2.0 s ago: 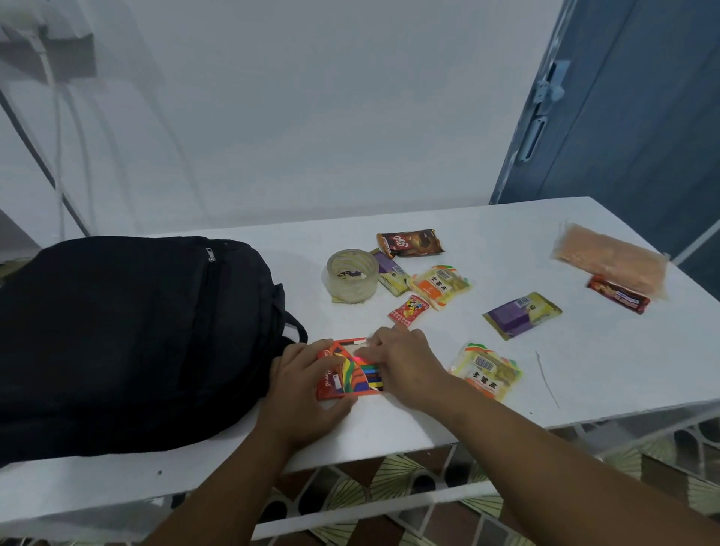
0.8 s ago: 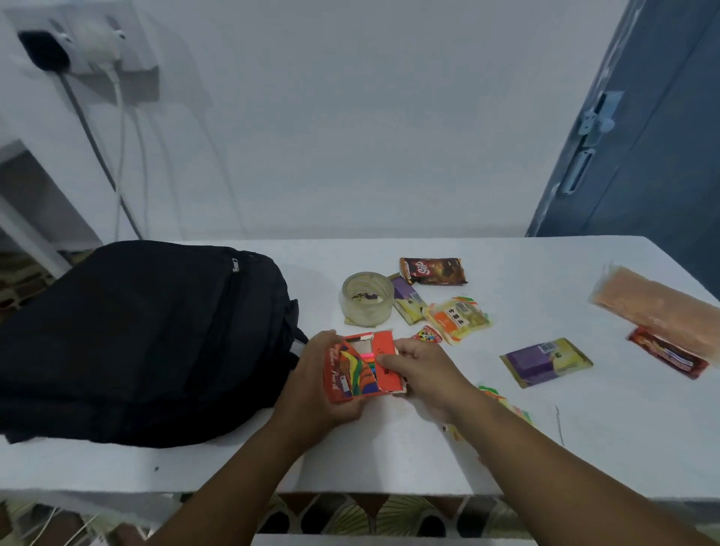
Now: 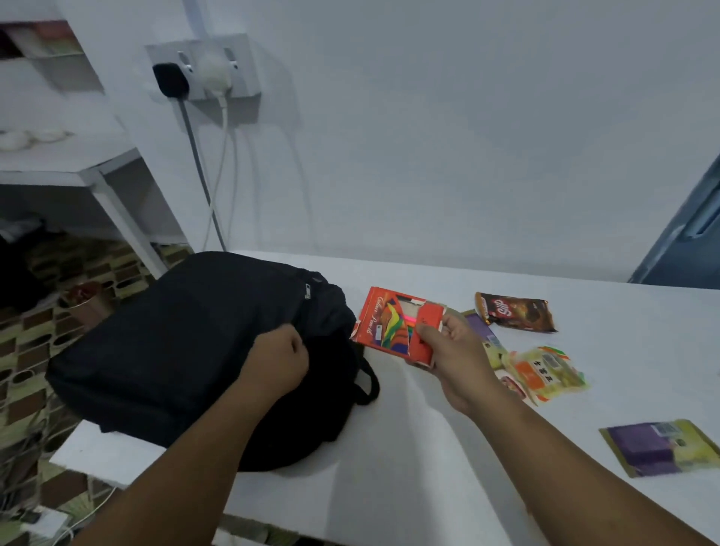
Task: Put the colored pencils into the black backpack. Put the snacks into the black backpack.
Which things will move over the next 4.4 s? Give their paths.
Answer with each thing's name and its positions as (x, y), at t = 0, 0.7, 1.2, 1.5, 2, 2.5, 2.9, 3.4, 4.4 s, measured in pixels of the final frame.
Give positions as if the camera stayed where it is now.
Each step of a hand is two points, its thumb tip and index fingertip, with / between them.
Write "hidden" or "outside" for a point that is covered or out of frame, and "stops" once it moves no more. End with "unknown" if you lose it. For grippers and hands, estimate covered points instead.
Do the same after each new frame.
red colored pencil box: (398, 325) (306, 311) (266, 309) (230, 294) (220, 310) hidden hidden hidden hidden
black backpack: (208, 355) (197, 352) (177, 341) (164, 338) (162, 336) (174, 346) (187, 348) (184, 347) (200, 352)
clear tape roll: (439, 335) (439, 335) (439, 335) (439, 335) (439, 335) (439, 335) (423, 320) (288, 322) hidden
left hand: (296, 344)/(294, 350) (225, 314)/(220, 270) (169, 295)/(195, 257) (174, 275)/(193, 233) (184, 281)/(200, 247) (274, 324)/(274, 280) (293, 341)/(304, 304) (243, 302)/(229, 265) (309, 376)/(287, 308)
right hand: (418, 324)/(415, 315) (321, 304)/(323, 301) (284, 308)/(281, 306) (239, 295)/(238, 292) (218, 299)/(225, 296) (354, 323)/(353, 310) (415, 340)/(400, 325) (296, 354)/(276, 347) (355, 352)/(359, 336)

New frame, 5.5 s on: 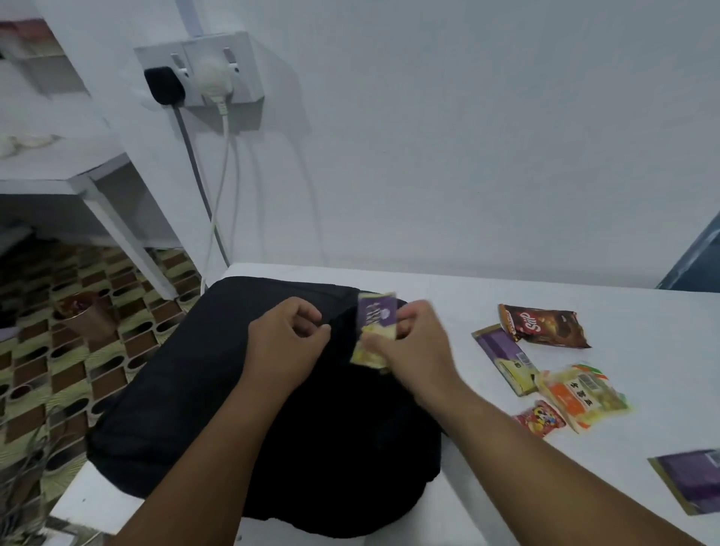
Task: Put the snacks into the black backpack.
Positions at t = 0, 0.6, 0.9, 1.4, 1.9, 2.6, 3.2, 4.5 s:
slim purple and yellow snack packet: (375, 330) (365, 344) (365, 343) (355, 353) hidden hidden hidden hidden
slim purple and yellow snack packet: (507, 359) (507, 359) (496, 348) (420, 316) (326, 338) hidden hidden hidden
left hand: (328, 326)/(319, 322) (348, 349)/(346, 331) (371, 363)/(355, 343) (337, 341)/(329, 327) (316, 315)/(306, 303) (319, 322)/(316, 315) (373, 336)/(376, 334) (335, 314)/(336, 312)
right hand: (364, 336)/(393, 317) (419, 323)/(405, 321) (510, 378)/(511, 357) (407, 328)/(419, 303) (328, 381)/(321, 384) (343, 360)/(319, 339) (504, 347)/(524, 317) (340, 392)/(326, 399)

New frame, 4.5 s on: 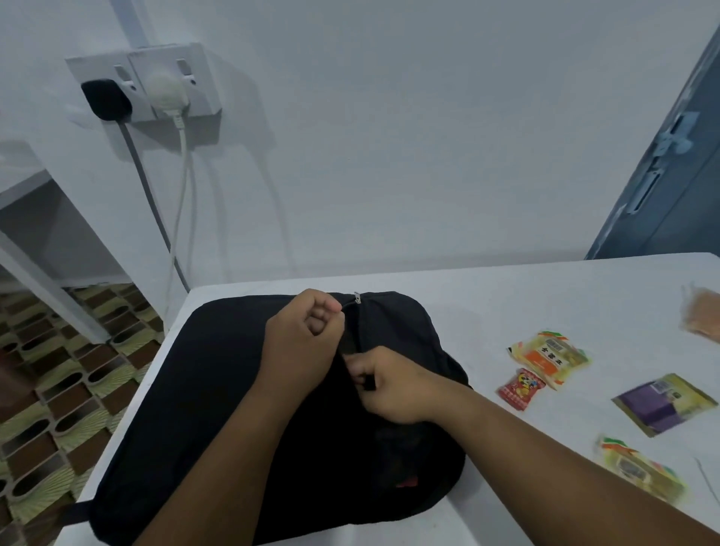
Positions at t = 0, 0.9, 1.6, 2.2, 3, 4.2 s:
black backpack: (279, 414) (307, 421) (309, 423) (287, 422) stops
small red candy packet: (521, 388) (509, 384) (357, 359) (371, 376) (390, 398) hidden
yellow and orange snack packet: (549, 357) (549, 357) (549, 357) (549, 357) (446, 330) (350, 366)
left hand: (336, 318)/(339, 315) (360, 371)/(370, 357) (337, 360)/(340, 360) (395, 388)/(390, 377) (385, 395)/(377, 367) (331, 362)/(326, 363)
right hand: (353, 393)/(342, 402) (495, 383)/(481, 377) (367, 401)/(341, 385) (499, 364)/(481, 352) (453, 347)/(445, 338) (343, 380)/(347, 367)

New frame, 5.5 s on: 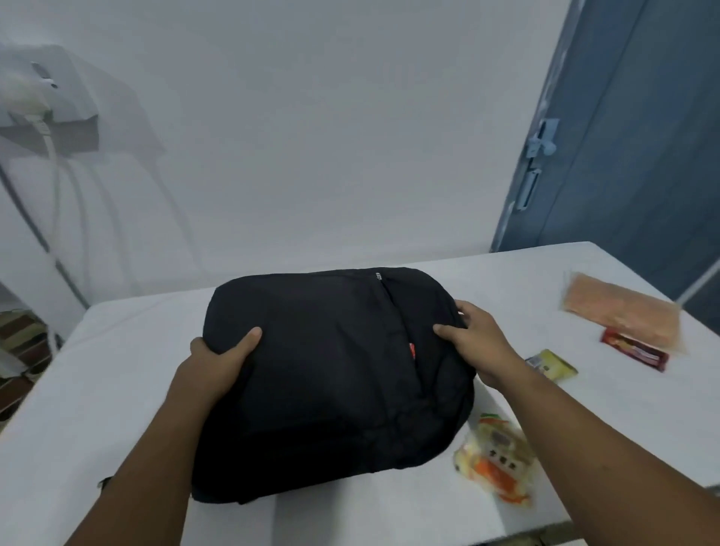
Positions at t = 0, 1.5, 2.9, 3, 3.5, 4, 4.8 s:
black backpack: (332, 377) (323, 369) (309, 377) (312, 377) (325, 371) stops
wide purple and yellow snack packet: (547, 367) (405, 309) hidden hidden hidden hidden hidden
yellow and orange snack packet: (497, 457) (497, 457) (532, 392) (532, 357) (399, 321) hidden hidden
long red snack sachet: (634, 348) (634, 348) (634, 348) (634, 348) (634, 348) (634, 348) (599, 343)
left hand: (257, 325)/(218, 343) (393, 310)/(393, 311) (401, 343)/(401, 330) (396, 335)/(401, 325) (386, 319)/(394, 305) (422, 330)/(419, 316) (551, 360)/(534, 350)
right hand: (435, 327)/(436, 306) (393, 325)/(395, 321) (517, 383)/(512, 363) (519, 348)/(519, 332) (404, 338)/(392, 337) (456, 313)/(442, 308) (637, 354)/(606, 346)

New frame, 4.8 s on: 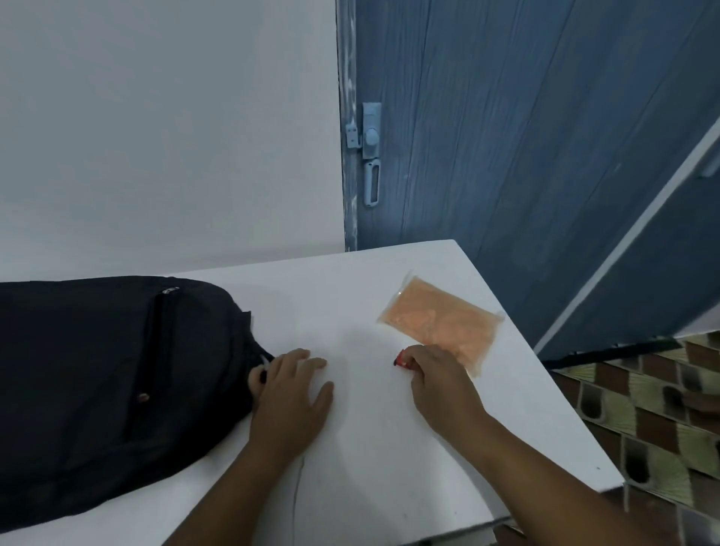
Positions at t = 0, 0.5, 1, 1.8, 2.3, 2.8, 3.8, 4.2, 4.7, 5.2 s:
black backpack: (84, 388) (84, 388) (74, 397) (100, 390) (100, 390) (100, 390) (88, 392) (95, 392) (83, 400) (92, 400)
long red snack sachet: (404, 359) (295, 350) (77, 353) hidden hidden hidden hidden hidden hidden hidden
clear bag of orange snacks: (441, 322) (441, 322) (441, 322) (441, 322) (441, 319) (368, 306) (151, 336) (155, 353) (128, 327) (97, 336)
left hand: (327, 384)/(324, 370) (220, 343)/(227, 328) (48, 344)/(45, 346) (249, 343)/(251, 336) (423, 310)/(386, 290) (343, 306)/(348, 298) (16, 330)/(10, 353) (26, 322)/(7, 329) (27, 301)/(22, 318) (3, 306)/(7, 323)
right hand: (426, 375)/(398, 366) (310, 329)/(304, 317) (137, 338)/(131, 324) (299, 326)/(289, 315) (463, 338)/(489, 319) (408, 303)/(421, 285) (161, 326)/(155, 325) (147, 347)/(153, 348) (102, 324)/(103, 327) (88, 314)/(92, 339)

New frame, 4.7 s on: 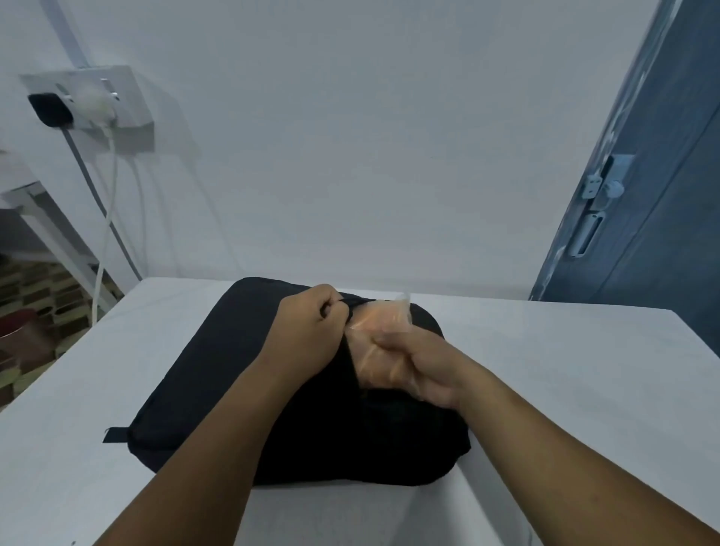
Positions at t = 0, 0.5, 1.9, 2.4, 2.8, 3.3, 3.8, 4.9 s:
black backpack: (295, 388) (299, 390) (302, 401) (302, 406) (299, 408) (302, 407) (301, 405) (298, 396)
clear bag of orange snacks: (380, 343) (358, 346) (379, 394) (379, 394) (379, 394) (379, 394) (379, 394) hidden
left hand: (332, 308)/(331, 323) (315, 309)/(319, 324) (377, 356)/(378, 324) (368, 299)/(382, 300) (380, 309)/(379, 317) (379, 311)/(376, 318) (381, 303)/(385, 306) (388, 359)/(396, 330)
right hand: (372, 339)/(362, 339) (357, 326)/(357, 349) (393, 318)/(378, 312) (394, 329)/(390, 330) (408, 296)/(391, 299) (390, 326)/(397, 327) (416, 335)/(411, 346) (419, 367)/(411, 375)

